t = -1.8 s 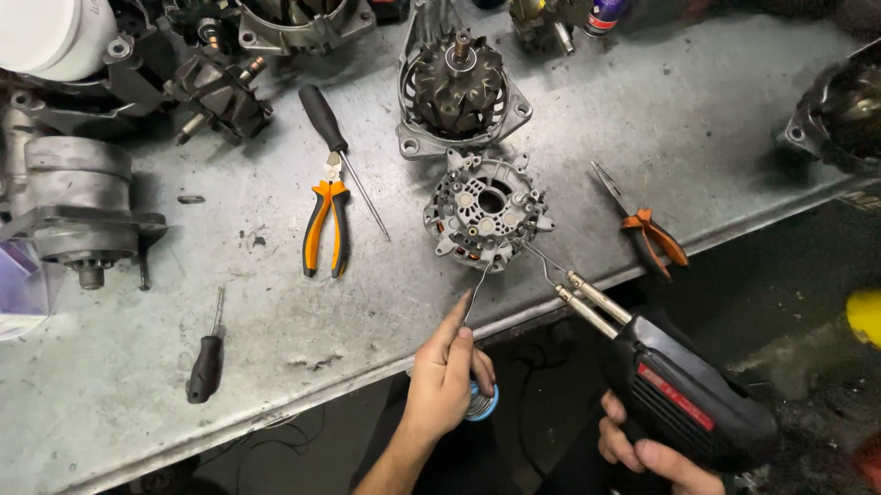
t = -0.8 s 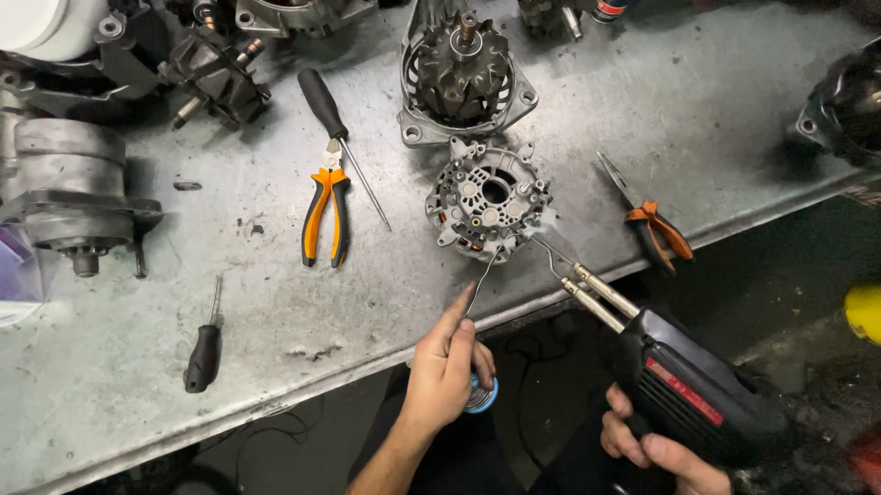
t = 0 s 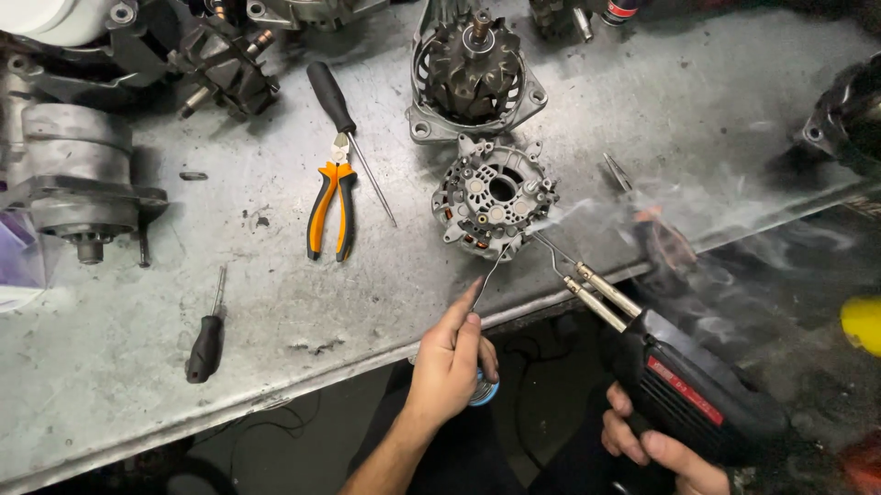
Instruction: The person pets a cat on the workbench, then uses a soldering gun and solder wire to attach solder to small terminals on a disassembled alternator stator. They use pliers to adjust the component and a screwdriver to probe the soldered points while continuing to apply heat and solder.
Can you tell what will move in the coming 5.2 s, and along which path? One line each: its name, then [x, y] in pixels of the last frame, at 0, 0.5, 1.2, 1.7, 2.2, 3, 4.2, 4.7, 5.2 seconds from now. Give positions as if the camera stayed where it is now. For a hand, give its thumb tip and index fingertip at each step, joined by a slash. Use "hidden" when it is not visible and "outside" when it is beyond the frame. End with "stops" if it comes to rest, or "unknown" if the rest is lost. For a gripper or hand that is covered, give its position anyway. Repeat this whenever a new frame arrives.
black soldering gun with red label: [686, 384] [686, 380] [686, 376] [687, 373] [687, 371] [680, 371] [675, 371] stops
blue spool of solder wire: [483, 388] [481, 388] [480, 388] [477, 389] [478, 387] [399, 373] [250, 311] stops
short black-handled screwdriver: [209, 334] [209, 334] [209, 334] [209, 334] [209, 334] [209, 334] [209, 334] [192, 333] [174, 333]
left hand: [475, 322]/[483, 283] [475, 321]/[486, 282] [472, 321]/[484, 283] [471, 320]/[483, 283] [471, 318]/[484, 283] [387, 315]/[390, 273] [302, 201]/[296, 178] [201, 254]/[123, 248] [177, 340]/[161, 358]
right hand: [653, 448]/[643, 361] [654, 443]/[645, 357] [653, 441]/[642, 354] [659, 438]/[642, 353] [658, 436]/[640, 349] [650, 436]/[627, 349] [647, 427]/[616, 358] [646, 429]/[621, 354] [640, 421]/[618, 346]

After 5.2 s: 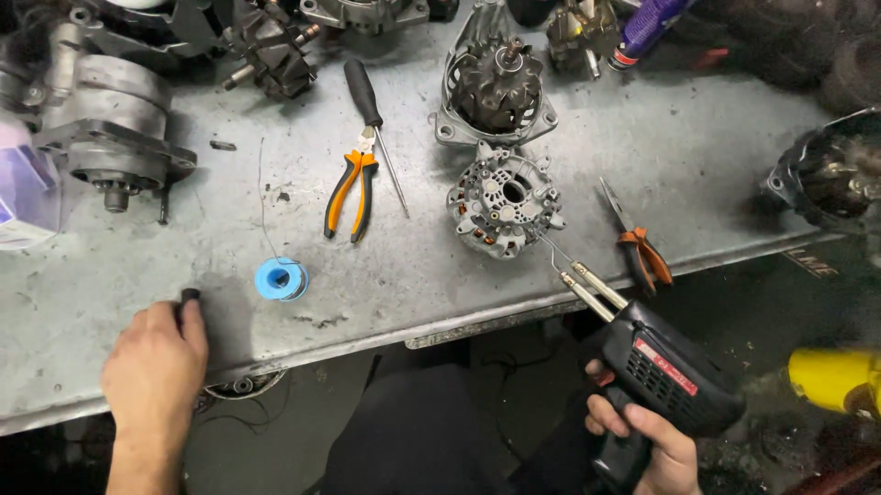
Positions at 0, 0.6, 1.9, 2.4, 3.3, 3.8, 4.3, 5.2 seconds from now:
black soldering gun with red label: [662, 371] [664, 372] [690, 378] [688, 378] [698, 373] stops
short black-handled screwdriver: [189, 298] [488, 286] [476, 262] [476, 261] [476, 262] [479, 261] [477, 260] [458, 269]
left hand: [188, 307]/[168, 323] [483, 300]/[475, 285] [459, 250]/[468, 278] [459, 251]/[471, 275] [458, 250]/[469, 273] [459, 249]/[470, 270] [458, 249]/[468, 271] [442, 275]/[449, 274]
right hand: [633, 417]/[616, 350] [632, 417]/[610, 355] [676, 426]/[644, 351] [675, 428]/[634, 358] [683, 430]/[654, 347] [689, 434]/[668, 348] [691, 434]/[657, 353] [683, 439]/[657, 349]

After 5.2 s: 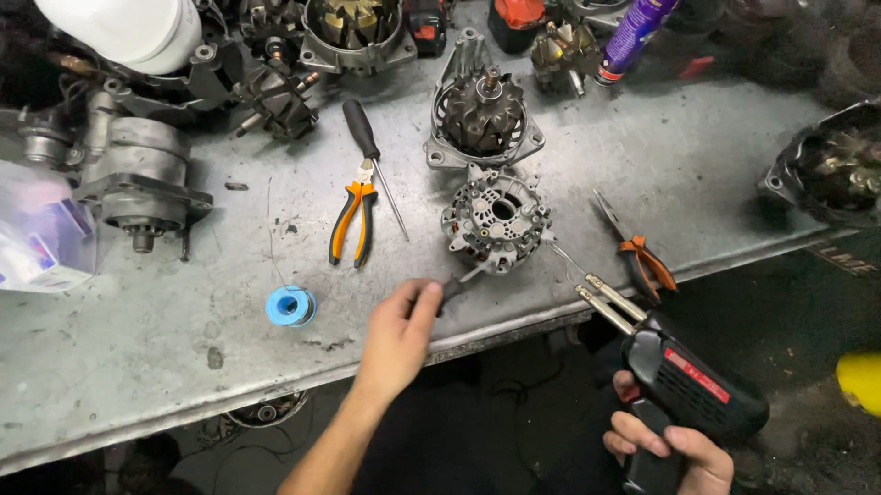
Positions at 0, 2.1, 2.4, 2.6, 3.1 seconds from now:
black soldering gun with red label: [687, 377] hidden [744, 416] [719, 395] [703, 413]
blue spool of solder wire: [290, 307] [290, 307] [290, 307] [292, 300] [347, 313]
short black-handled screwdriver: [452, 287] [162, 324] stops
left hand: [434, 293]/[443, 292] [485, 264]/[429, 209] [335, 266]/[285, 245] [315, 291]/[274, 270] [340, 283]/[346, 278]

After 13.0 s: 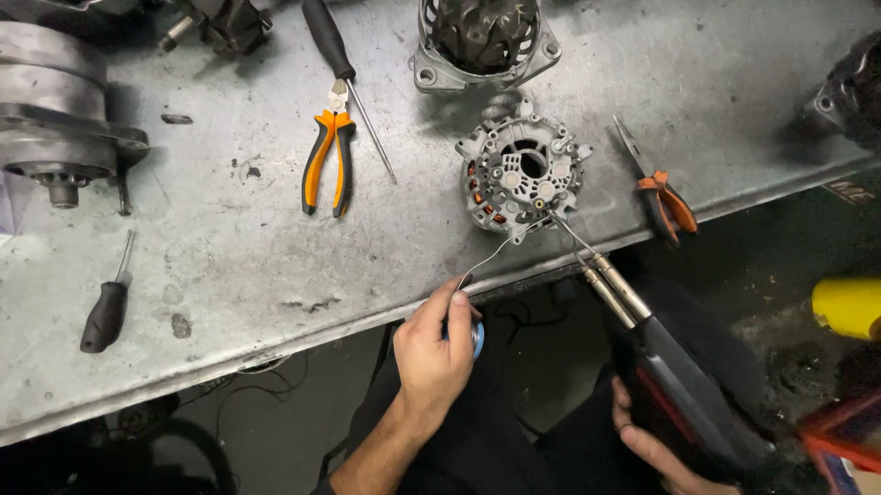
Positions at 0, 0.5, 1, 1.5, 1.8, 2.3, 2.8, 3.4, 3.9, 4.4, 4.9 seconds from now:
black soldering gun with red label: [681, 389] [674, 385] [671, 379] [678, 380] [678, 375] [682, 378] [682, 376] [703, 384] [732, 381] [741, 373] [748, 372]
blue spool of solder wire: [472, 338] [226, 323] [191, 310] stops
short black-handled screwdriver: [110, 301] [110, 301] [77, 301] [272, 306] [475, 274] [487, 254] [486, 244] stops
left hand: [460, 299]/[463, 276] [233, 292]/[216, 287] [87, 291]/[40, 294] [272, 324]/[262, 298] [470, 289]/[469, 270] [484, 265]/[483, 254] [472, 244]/[480, 252] [470, 240]/[482, 261] [469, 239]/[482, 265] [469, 237]/[486, 256] [468, 235]/[486, 248]
right hand: [624, 434]/[637, 367] [616, 428]/[620, 367] [610, 429]/[618, 359] [611, 426]/[629, 347] [610, 425]/[627, 351] [616, 425]/[627, 350] [619, 425]/[632, 349] [635, 433]/[631, 357] [680, 437]/[652, 361] [699, 438]/[696, 341] [705, 434]/[703, 339]

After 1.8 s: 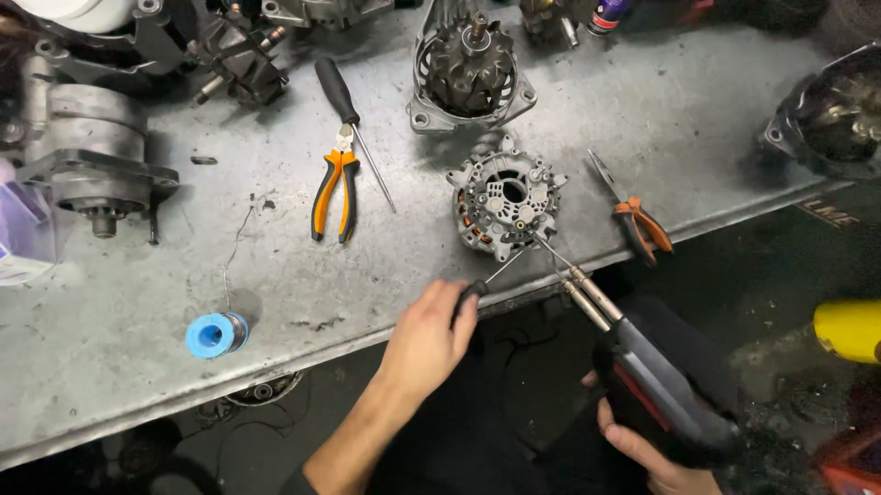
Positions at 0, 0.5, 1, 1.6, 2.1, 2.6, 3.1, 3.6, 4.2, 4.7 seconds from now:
black soldering gun with red label: [665, 382] [667, 383] [668, 382] [687, 388] [712, 383] [717, 372] [722, 371] [724, 370] [726, 371] [717, 371]
short black-handled screwdriver: [474, 290] [484, 274] [484, 266] stops
left hand: [470, 305]/[468, 289] [482, 285]/[481, 276] [471, 267]/[479, 276] [469, 264]/[482, 283] [469, 264]/[481, 288] [469, 263]/[485, 279] [468, 260]/[485, 272] [465, 258]/[480, 278] [464, 258]/[481, 267] [461, 257]/[477, 265]
right hand: [606, 433]/[617, 362] [610, 431]/[617, 360] [614, 432]/[621, 360] [629, 438]/[622, 368] [669, 438]/[640, 370] [684, 434]/[675, 347] [688, 430]/[681, 345] [691, 432]/[685, 344] [688, 432]/[681, 341] [682, 431]/[677, 344]

